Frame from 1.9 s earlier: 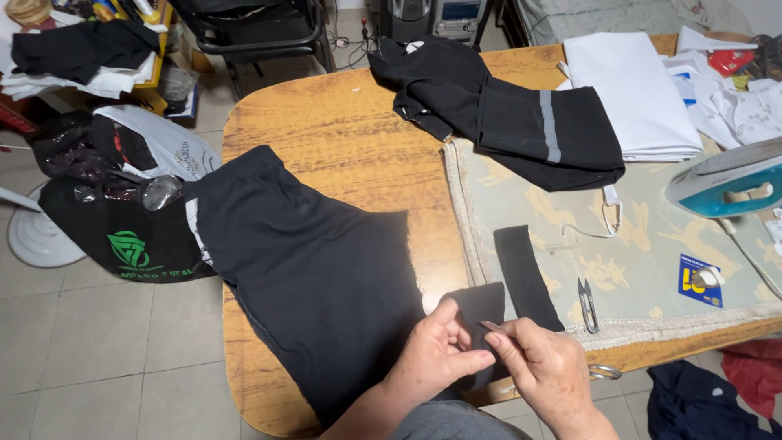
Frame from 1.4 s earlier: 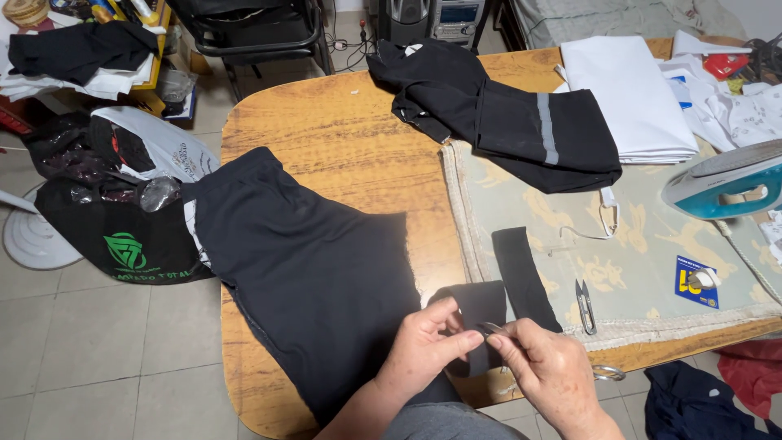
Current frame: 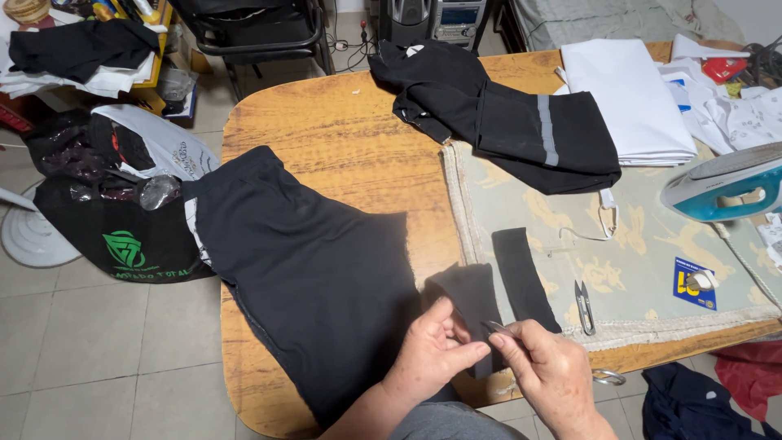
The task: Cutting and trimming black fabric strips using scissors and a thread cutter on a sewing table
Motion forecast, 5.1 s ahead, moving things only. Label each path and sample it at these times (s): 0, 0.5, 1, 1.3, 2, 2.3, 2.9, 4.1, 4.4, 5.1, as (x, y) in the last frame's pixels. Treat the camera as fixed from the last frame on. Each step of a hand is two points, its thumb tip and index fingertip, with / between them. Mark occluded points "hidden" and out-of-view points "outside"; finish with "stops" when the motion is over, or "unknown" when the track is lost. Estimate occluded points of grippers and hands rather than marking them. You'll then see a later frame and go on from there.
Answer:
left hand: (488, 349)/(472, 329) (488, 348)/(466, 328) (487, 349)/(449, 334) (491, 354)/(453, 341) (483, 342)/(446, 332) (493, 362)/(460, 332) (480, 336)/(468, 311) (484, 352)/(465, 311) (479, 348)/(459, 316) (480, 357)/(472, 306)
right hand: (498, 340)/(505, 343) (495, 339)/(504, 342) (495, 340)/(500, 341) (494, 337)/(502, 341) (493, 342)/(503, 344) (499, 332)/(505, 332) (496, 336)/(502, 337) (495, 340)/(497, 338) (491, 348)/(498, 352) (487, 346)/(489, 344)

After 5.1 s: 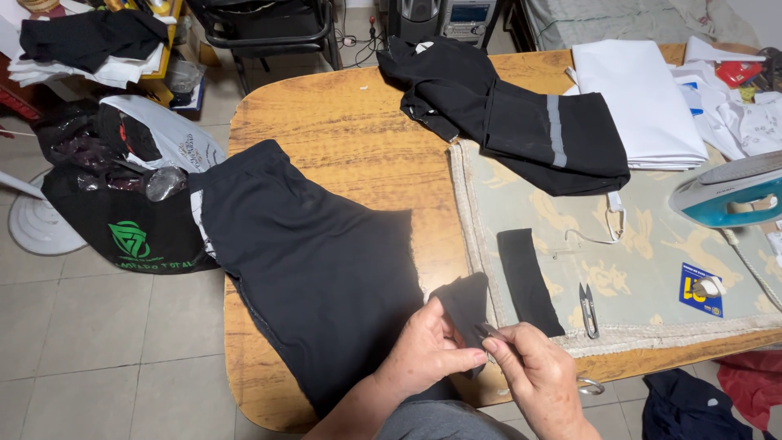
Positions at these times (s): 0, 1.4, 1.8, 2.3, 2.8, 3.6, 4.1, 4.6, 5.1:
left hand: (484, 356)/(476, 305) (486, 364)/(460, 339) (481, 348)/(456, 344) (485, 355)/(468, 334) (482, 355)/(449, 326) (487, 348)/(467, 342) (488, 356)/(473, 329) (486, 355)/(465, 325) (487, 361)/(448, 332)

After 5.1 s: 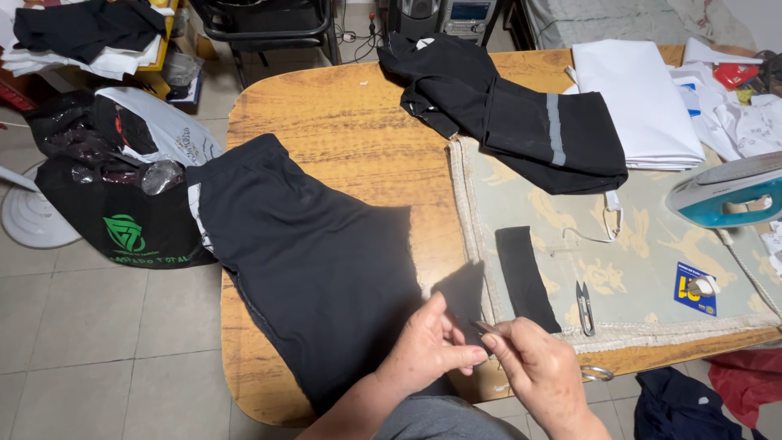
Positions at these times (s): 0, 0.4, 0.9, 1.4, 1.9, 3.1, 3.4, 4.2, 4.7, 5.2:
silver metal scissors: (489, 329) (524, 317) (514, 358) (502, 343) (496, 344) (494, 335) (490, 333) (494, 330) (487, 341) (485, 334)
left hand: (485, 357)/(446, 328) (471, 339)/(453, 302) (468, 335)/(451, 305) (473, 346)/(456, 319) (472, 341)/(441, 324) (484, 352)/(446, 333) (477, 342)/(473, 331) (481, 349)/(442, 335) (477, 349)/(435, 324) (477, 343)/(454, 325)
right hand: (491, 340)/(492, 337) (515, 334)/(505, 310) (532, 337)/(493, 341) (498, 353)/(503, 358) (495, 352)/(502, 361) (490, 345)/(500, 347) (489, 347)/(499, 350) (489, 343)/(498, 347) (494, 342)/(497, 342) (488, 345)/(500, 346)

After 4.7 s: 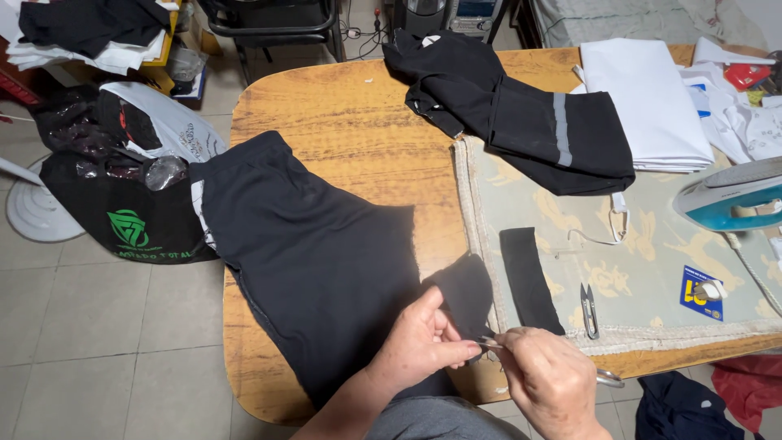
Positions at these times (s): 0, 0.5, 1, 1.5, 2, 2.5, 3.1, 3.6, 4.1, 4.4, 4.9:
left hand: (482, 351)/(440, 324) (482, 345)/(459, 326) (484, 351)/(457, 329) (482, 351)/(457, 320) (486, 363)/(442, 334) (484, 358)/(450, 330) (482, 354)/(448, 333) (481, 351)/(457, 321) (481, 352)/(452, 323) (485, 357)/(449, 335) (482, 357)/(460, 321)

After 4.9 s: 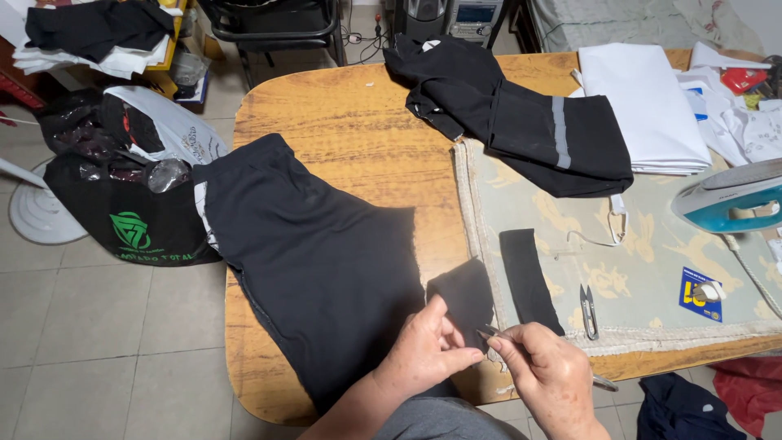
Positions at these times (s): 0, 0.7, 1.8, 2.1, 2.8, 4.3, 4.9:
left hand: (482, 355)/(460, 319) (485, 339)/(455, 332) (486, 353)/(478, 300) (490, 360)/(456, 336) (485, 349)/(481, 319) (484, 351)/(477, 308) (486, 356)/(478, 316)

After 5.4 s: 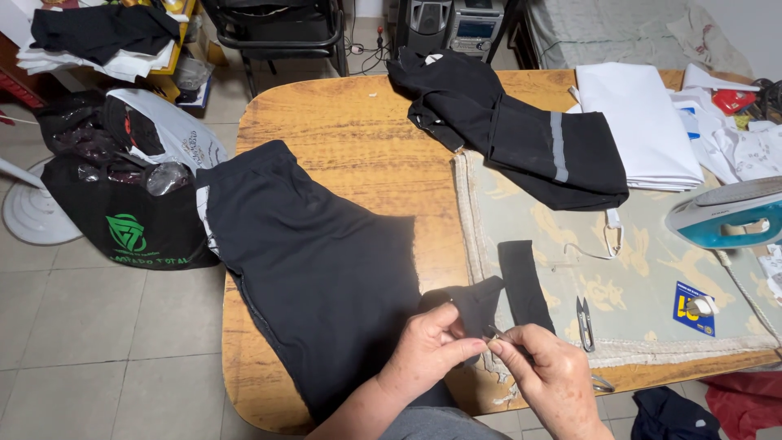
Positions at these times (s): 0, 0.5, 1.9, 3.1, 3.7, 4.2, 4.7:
left hand: (486, 346)/(469, 341) (489, 356)/(472, 343) (486, 358)/(480, 314) (485, 362)/(477, 316) (485, 356)/(478, 343) (484, 345)/(488, 332) (487, 349)/(460, 349)

